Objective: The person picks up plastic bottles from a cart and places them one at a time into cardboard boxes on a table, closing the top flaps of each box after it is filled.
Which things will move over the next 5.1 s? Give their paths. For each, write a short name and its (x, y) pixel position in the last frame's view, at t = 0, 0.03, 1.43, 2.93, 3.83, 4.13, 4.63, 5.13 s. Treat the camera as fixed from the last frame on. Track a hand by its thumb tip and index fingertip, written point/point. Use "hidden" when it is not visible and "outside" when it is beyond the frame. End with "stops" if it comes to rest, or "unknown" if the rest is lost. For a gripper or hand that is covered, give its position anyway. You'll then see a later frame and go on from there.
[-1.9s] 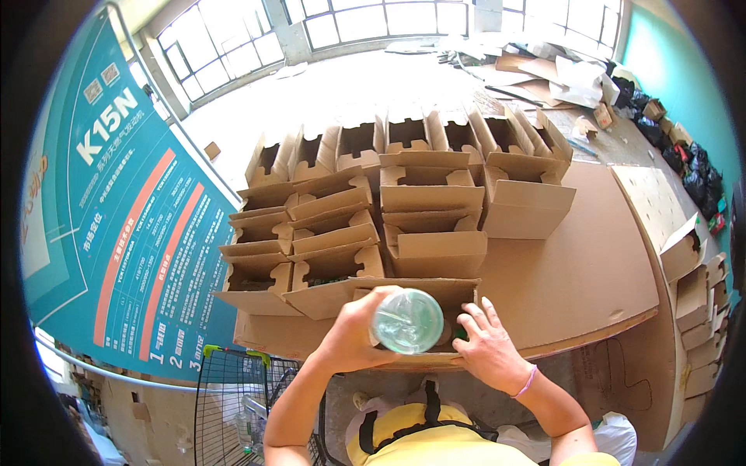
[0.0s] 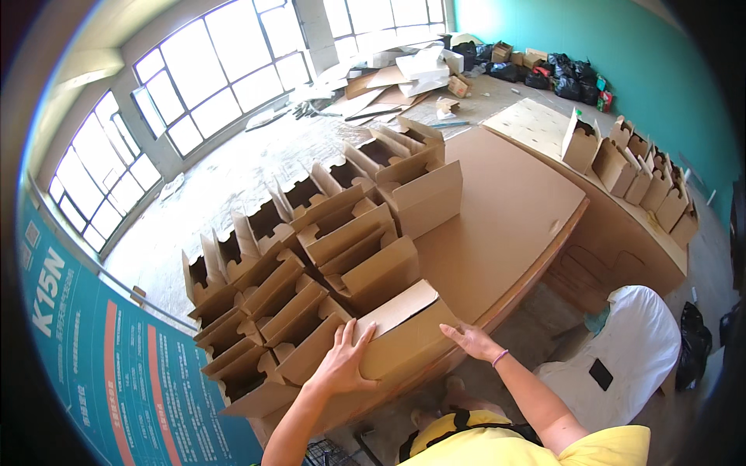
brown cardboard box: (399, 334) (400, 335) (439, 216) (445, 222) stops
brown cardboard box: (579, 142) (579, 142) (588, 129) (399, 359) (374, 405) (393, 357) (416, 329) (386, 369)
left hand: (378, 385)/(374, 324) (379, 385)/(375, 325) (412, 270)/(408, 224) (428, 405)/(405, 381) outside outside outside outside
right hand: (441, 329)/(451, 316) (443, 329)/(451, 316) (575, 156)/(580, 142) (482, 329)/(469, 328) (457, 301)/(442, 291) (468, 258)/(456, 252) (478, 244)/(470, 234) (473, 280)/(472, 276)

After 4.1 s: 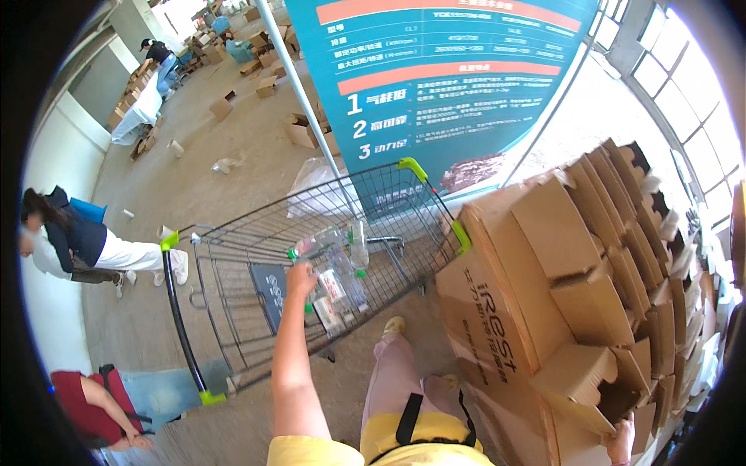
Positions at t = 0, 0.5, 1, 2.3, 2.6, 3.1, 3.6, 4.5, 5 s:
brown cardboard box: (589, 390) (591, 414) (582, 399) (610, 386) (603, 389) (588, 385) (589, 389) (609, 377) (620, 392)
clear bottle with green cap and label: (315, 300) (304, 281) (312, 279) (572, 376) (591, 380) stops
clear bottle with green cap and label: (359, 246) (359, 246) (359, 246) (359, 246) (359, 246) (359, 246) (365, 253) (602, 294) (606, 390)
left hand: (317, 278)/(310, 273) (318, 298)/(293, 284) (312, 287)/(312, 285) (566, 359)/(573, 360) (575, 330)/(588, 312) (351, 269)/(345, 267) (374, 264)/(355, 261) (557, 322)/(566, 238) (584, 387)/(597, 364)
right hand: (604, 436)/(614, 427) (613, 446)/(621, 439) (592, 443)/(597, 442) (583, 427)/(587, 427) (588, 434)/(595, 434) (609, 436)/(611, 427) (604, 444)/(605, 442) (584, 422)/(593, 414) (590, 432)/(592, 434)

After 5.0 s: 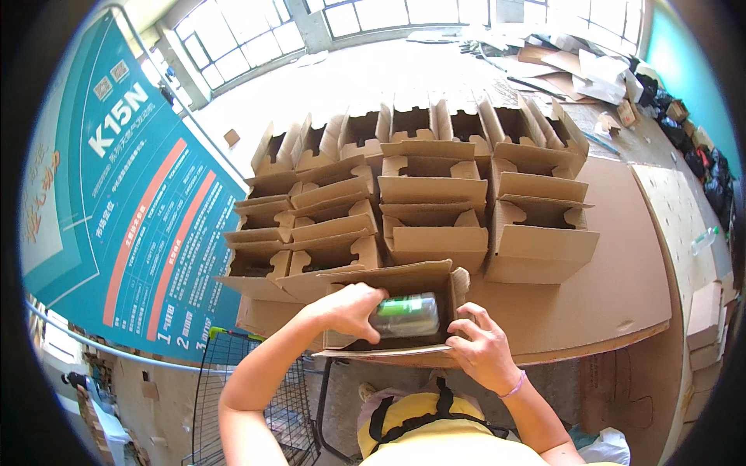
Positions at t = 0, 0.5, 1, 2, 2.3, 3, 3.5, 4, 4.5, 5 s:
brown cardboard box: (394, 310) (394, 306) (385, 308) (399, 304) (398, 309) (563, 336) (599, 257) (596, 222) stops
clear bottle with green cap and label: (399, 316) (404, 331) (393, 334) hidden hidden hidden hidden hidden hidden hidden
left hand: (375, 340)/(380, 305) (384, 350)/(401, 326) (342, 347)/(329, 314) (342, 350)/(372, 290) (340, 343)/(369, 288) (511, 369)/(554, 325) (593, 309)/(608, 268) (599, 222)/(601, 204) (584, 245)/(594, 205) (585, 248)/(593, 207)
right hand: (450, 347)/(455, 346) (440, 344)/(448, 340) (448, 348)/(463, 302) (440, 301)/(453, 295) (433, 312)/(445, 299) (593, 348)/(600, 344) (613, 239)/(607, 232) (612, 203)/(597, 195) (694, 297)/(705, 293) (692, 332)/(704, 332)

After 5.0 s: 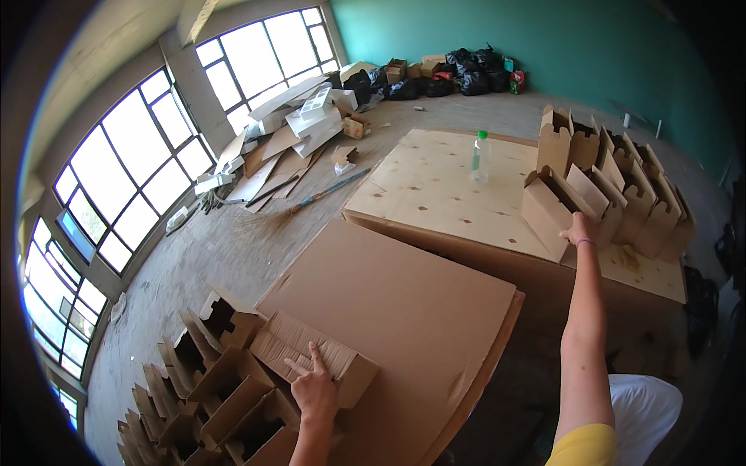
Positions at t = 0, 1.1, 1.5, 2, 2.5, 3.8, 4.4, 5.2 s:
brown cardboard box: (315, 359) (316, 339) stops
brown cardboard box: (556, 213) outside outside outside outside outside outside outside
left hand: (341, 378)/(307, 343) outside outside unknown
right hand: (563, 235)/(576, 212) outside outside outside outside outside outside outside

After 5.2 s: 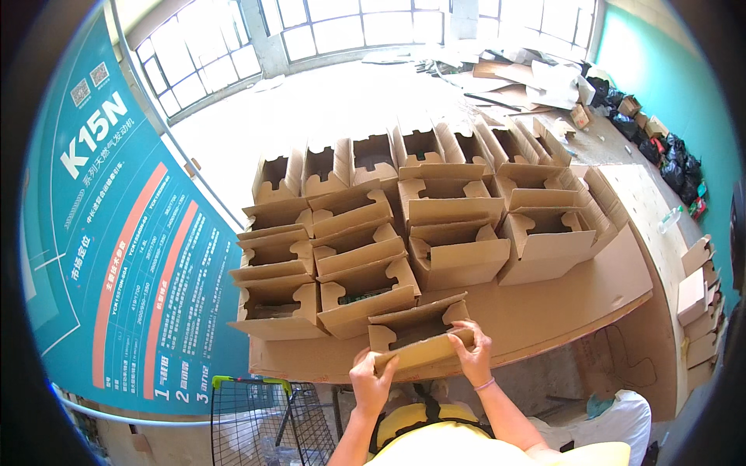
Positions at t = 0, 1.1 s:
brown cardboard box: (420, 334) (464, 313)
left hand: (399, 366)/(386, 350) (436, 344)/(451, 306)
right hand: (447, 342)/(454, 319) (500, 316)/(508, 304)

